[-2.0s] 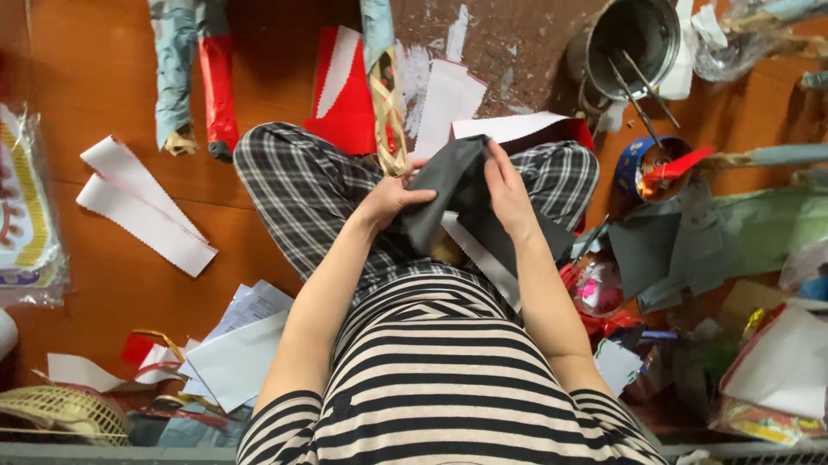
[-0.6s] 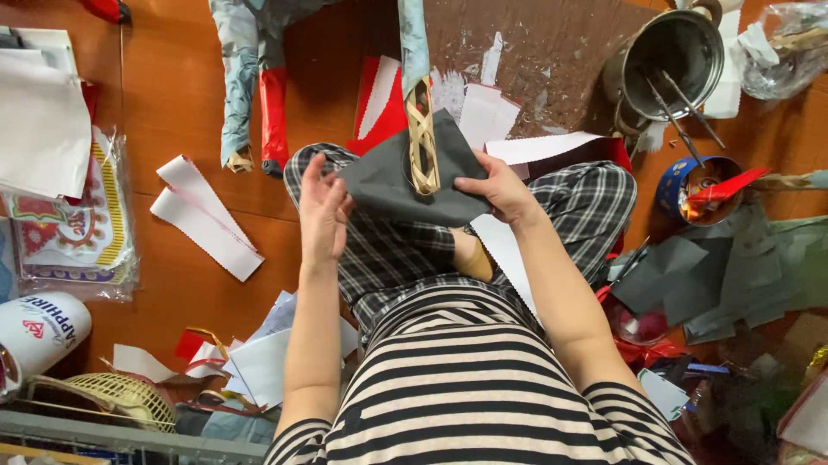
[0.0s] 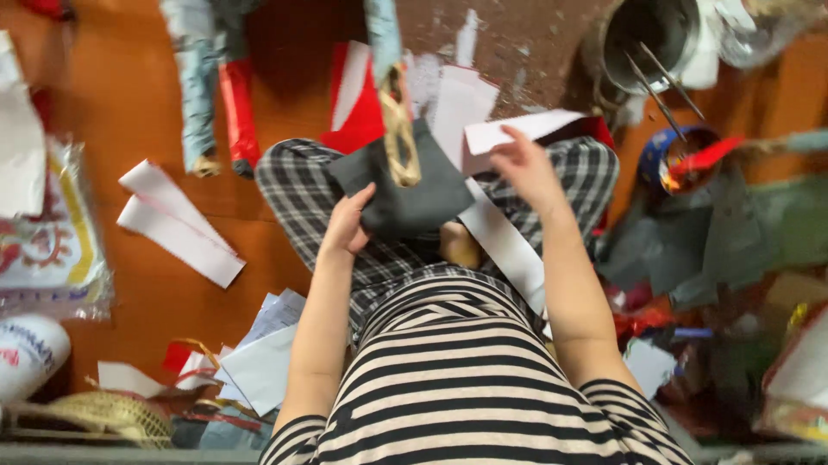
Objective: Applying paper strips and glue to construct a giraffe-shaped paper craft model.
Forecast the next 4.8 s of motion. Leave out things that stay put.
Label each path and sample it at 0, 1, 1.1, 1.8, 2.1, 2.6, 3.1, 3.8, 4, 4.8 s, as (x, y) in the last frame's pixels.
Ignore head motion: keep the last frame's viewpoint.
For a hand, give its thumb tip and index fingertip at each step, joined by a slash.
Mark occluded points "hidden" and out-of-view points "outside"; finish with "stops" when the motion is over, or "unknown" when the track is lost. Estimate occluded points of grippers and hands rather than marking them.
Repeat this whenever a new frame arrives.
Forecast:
dark gray paper sheet: (404, 191) (409, 179) (409, 176) (408, 186) (413, 185) (410, 178) (403, 171) (404, 150) (400, 146) (395, 128)
red-handled scissors: hidden (624, 264) (647, 273) (460, 190) (459, 188) (465, 177) (537, 91) (544, 40) stops
left hand: (371, 186)/(383, 179) (379, 170)/(383, 159) (381, 170)/(388, 161) (390, 172)/(396, 161) (391, 174)/(397, 163) (390, 175)/(396, 165) (376, 168)/(386, 157) (358, 150)/(389, 142) (352, 147)/(393, 138) (393, 133)/(365, 113)
right hand: (491, 163)/(497, 131) (610, 260)/(637, 257) (638, 277)/(637, 277) (459, 224)/(475, 186) (453, 220)/(470, 178) (457, 203)/(484, 181) (532, 98)/(546, 76) (466, 188)/(460, 126) (438, 183)/(430, 175) (404, 94)/(406, 99)

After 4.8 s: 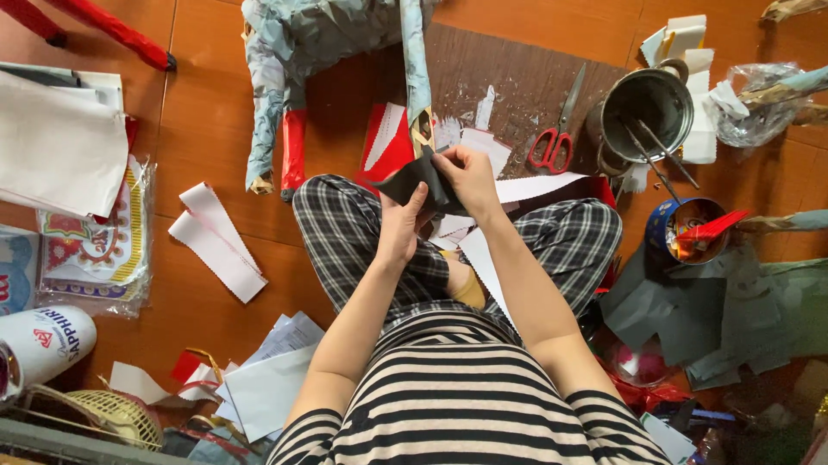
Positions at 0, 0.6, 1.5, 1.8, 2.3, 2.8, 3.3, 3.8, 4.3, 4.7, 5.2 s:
paper and bamboo giraffe model: (330, 26) (330, 26) (318, 50) (315, 52) (327, 54) (342, 44) (374, 7) outside outside outside (362, 7)
dark gray paper sheet: (424, 183) (431, 184) (433, 191) (430, 183) (422, 189) (414, 191) (412, 196) (411, 190) (413, 184) (426, 173) hidden
red paper strip with white back: (543, 185) (543, 185) (543, 185) (543, 185) (543, 185) (543, 185) (505, 179) (583, 130) (588, 153) (619, 149) (508, 198)
left hand: (422, 186)/(401, 168) (442, 173)/(401, 133) (436, 174)/(419, 147) (432, 164)/(423, 148) (433, 166)/(427, 152) (427, 166)/(424, 156) (426, 171)/(426, 159) (424, 167)/(418, 155) (429, 156)/(422, 145) (438, 140)/(442, 146) (388, 128)/(398, 122)
right hand: (436, 157)/(437, 162) (431, 168)/(432, 172) (446, 179)/(447, 177) (441, 169)/(441, 168) (432, 169)/(431, 155) (484, 187)/(478, 171) (498, 189)/(511, 192) (605, 103)/(604, 92) (595, 77)/(600, 84) (596, 100)/(586, 80) (426, 190)/(411, 163)

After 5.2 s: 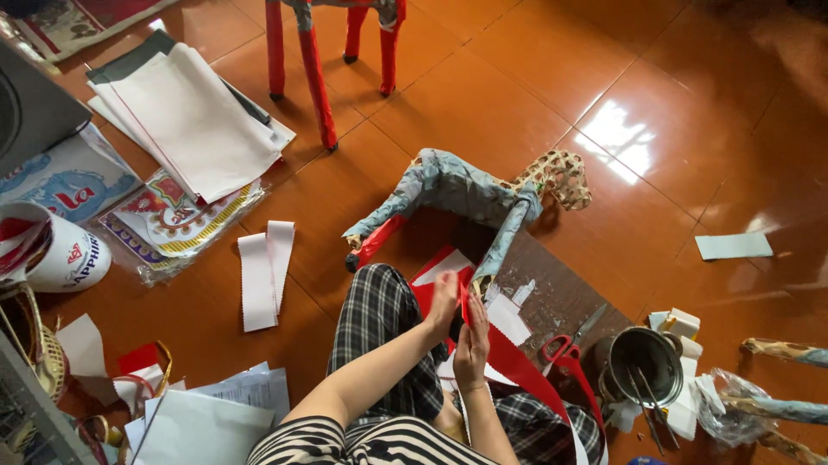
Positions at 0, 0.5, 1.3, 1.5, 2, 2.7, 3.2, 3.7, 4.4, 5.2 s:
paper and bamboo giraffe model: (476, 194) (476, 194) (476, 194) (476, 194) (483, 206) (480, 213) (490, 211) (477, 212) (479, 213) (467, 207)
red paper strip with white back: (517, 368) (504, 331) (541, 362) (538, 361) (523, 365) (524, 370) (473, 244) (522, 312) (540, 316) (480, 233)
left hand: (451, 272)/(457, 274) (451, 303)/(454, 305) (451, 318)/(447, 307) (447, 319)/(452, 313) (471, 339)/(463, 316) (471, 333)/(458, 305) (500, 262)/(505, 238) (476, 337)/(458, 300) (475, 337)/(465, 301) (512, 300)/(532, 274)
right hand: (466, 323)/(468, 297) (479, 348)/(482, 334) (493, 349)/(496, 342) (492, 348)/(493, 343) (487, 369)/(470, 382) (474, 310)/(466, 310) (466, 318)/(508, 308) (474, 334)/(468, 338) (463, 318)/(467, 309) (467, 326)/(475, 314)

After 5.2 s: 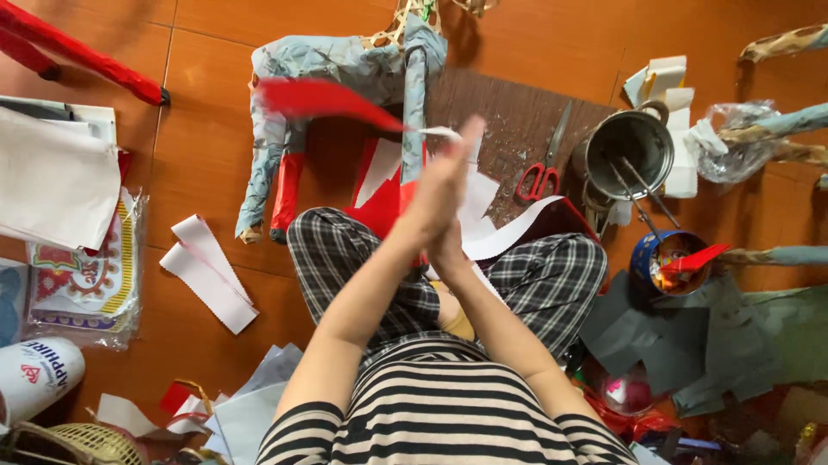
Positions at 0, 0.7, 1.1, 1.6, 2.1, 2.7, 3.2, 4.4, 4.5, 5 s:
paper and bamboo giraffe model: (349, 71) (355, 76) (356, 80) (357, 69) (353, 80) (347, 76) (337, 65) (347, 80) (340, 73) (363, 87)
red paper strip with white back: (369, 110) (471, 198) (434, 239) (457, 128) (440, 176) (409, 221) (401, 209) (409, 219) (414, 218) (408, 224)
thin glue stick: (635, 201) (635, 201) (635, 201) (635, 201) (635, 201) (635, 201) (635, 201) (635, 201) (635, 201) (668, 205)
left hand: (450, 164)/(455, 124) (429, 213)/(401, 180) (434, 228)/(399, 191) (470, 173)/(462, 115) (421, 172)/(406, 139) (427, 191)/(398, 157) (419, 95)/(401, 50) (407, 126)/(375, 83) (413, 125)/(387, 81) (428, 141)/(421, 107)
right hand: (425, 209)/(428, 189) (491, 215)/(481, 223) (413, 192)/(410, 180) (424, 198)/(433, 179) (442, 182)/(435, 178) (405, 156)/(399, 165) (398, 157)/(429, 126) (419, 117)/(429, 104) (437, 131)/(444, 109) (643, 227)/(647, 211)

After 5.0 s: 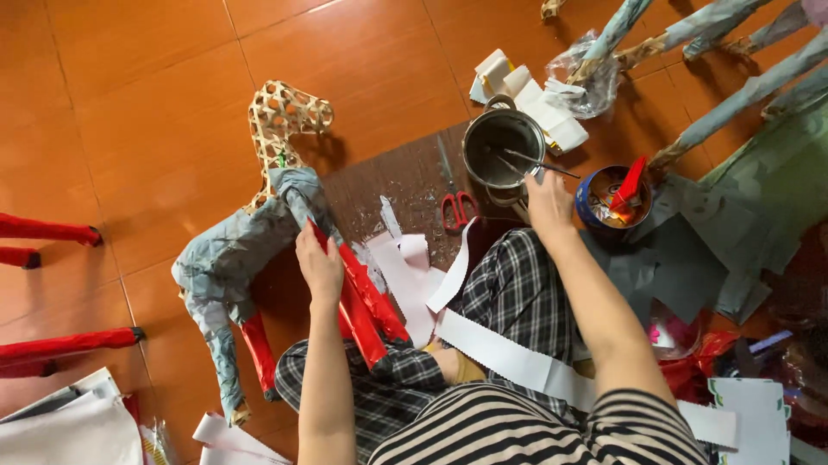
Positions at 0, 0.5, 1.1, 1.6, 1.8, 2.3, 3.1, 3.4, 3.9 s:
paper and bamboo giraffe model: (259, 232) (255, 239) (247, 242) (242, 246) (233, 249) (232, 245) (232, 235) (236, 231) (245, 210)
red paper strip with white back: (356, 310) (361, 301) (378, 291) (377, 295) (369, 289) (361, 288) (356, 287) (353, 284) (318, 257)
thin glue stick: (520, 171) (466, 233) (348, 254) (407, 241) (483, 177) (514, 172) stops
left hand: (330, 238)/(307, 219) (317, 233)/(308, 219) (297, 248)/(296, 230) (319, 267)/(296, 232) (315, 269)/(282, 229) (312, 262)/(283, 226) (327, 264)/(292, 253) (323, 268)/(290, 257) (184, 364)/(192, 355)
right hand: (537, 191)/(531, 178) (474, 223)/(464, 218) (383, 266)/(374, 257) (398, 240)/(390, 229) (497, 199)/(495, 189) (324, 241)/(335, 239) (317, 228)/(315, 236) (314, 242)/(312, 239) (344, 313)/(346, 294)

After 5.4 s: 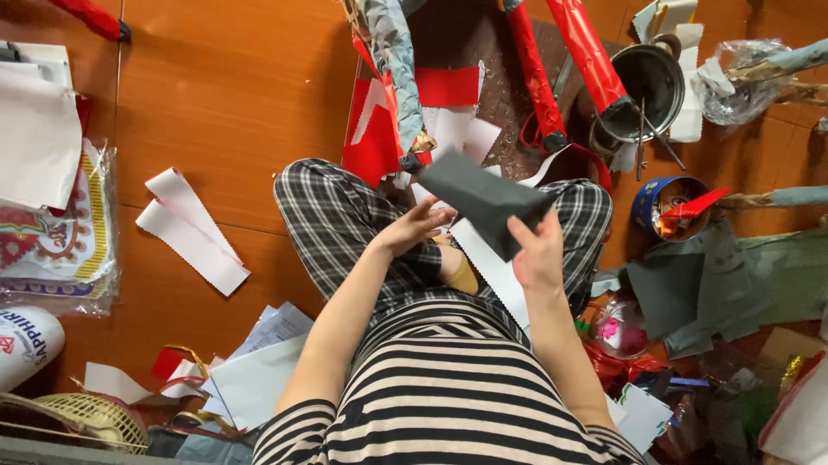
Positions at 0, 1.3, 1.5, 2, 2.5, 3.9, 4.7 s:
paper and bamboo giraffe model: (395, 45) outside outside (381, 8) (347, 38) outside outside
dark gray paper sheet: (485, 200) (467, 180) stops
white printed paper sheet: (272, 329) (272, 329) (272, 329) (272, 329) (261, 364) (397, 120) (409, 130)
left hand: (442, 217)/(449, 203) (410, 118)/(407, 117) (410, 113)/(413, 108) (305, 194)/(289, 182) (277, 338)/(269, 328) (405, 7)/(387, 34) outside/(390, 42)
right hand: (511, 221)/(525, 193) (395, 63)/(391, 69) (394, 66)/(395, 78) (469, 93)/(450, 103) (435, 163)/(433, 170) (425, 3)/(438, 21) (408, 49)/(424, 19)

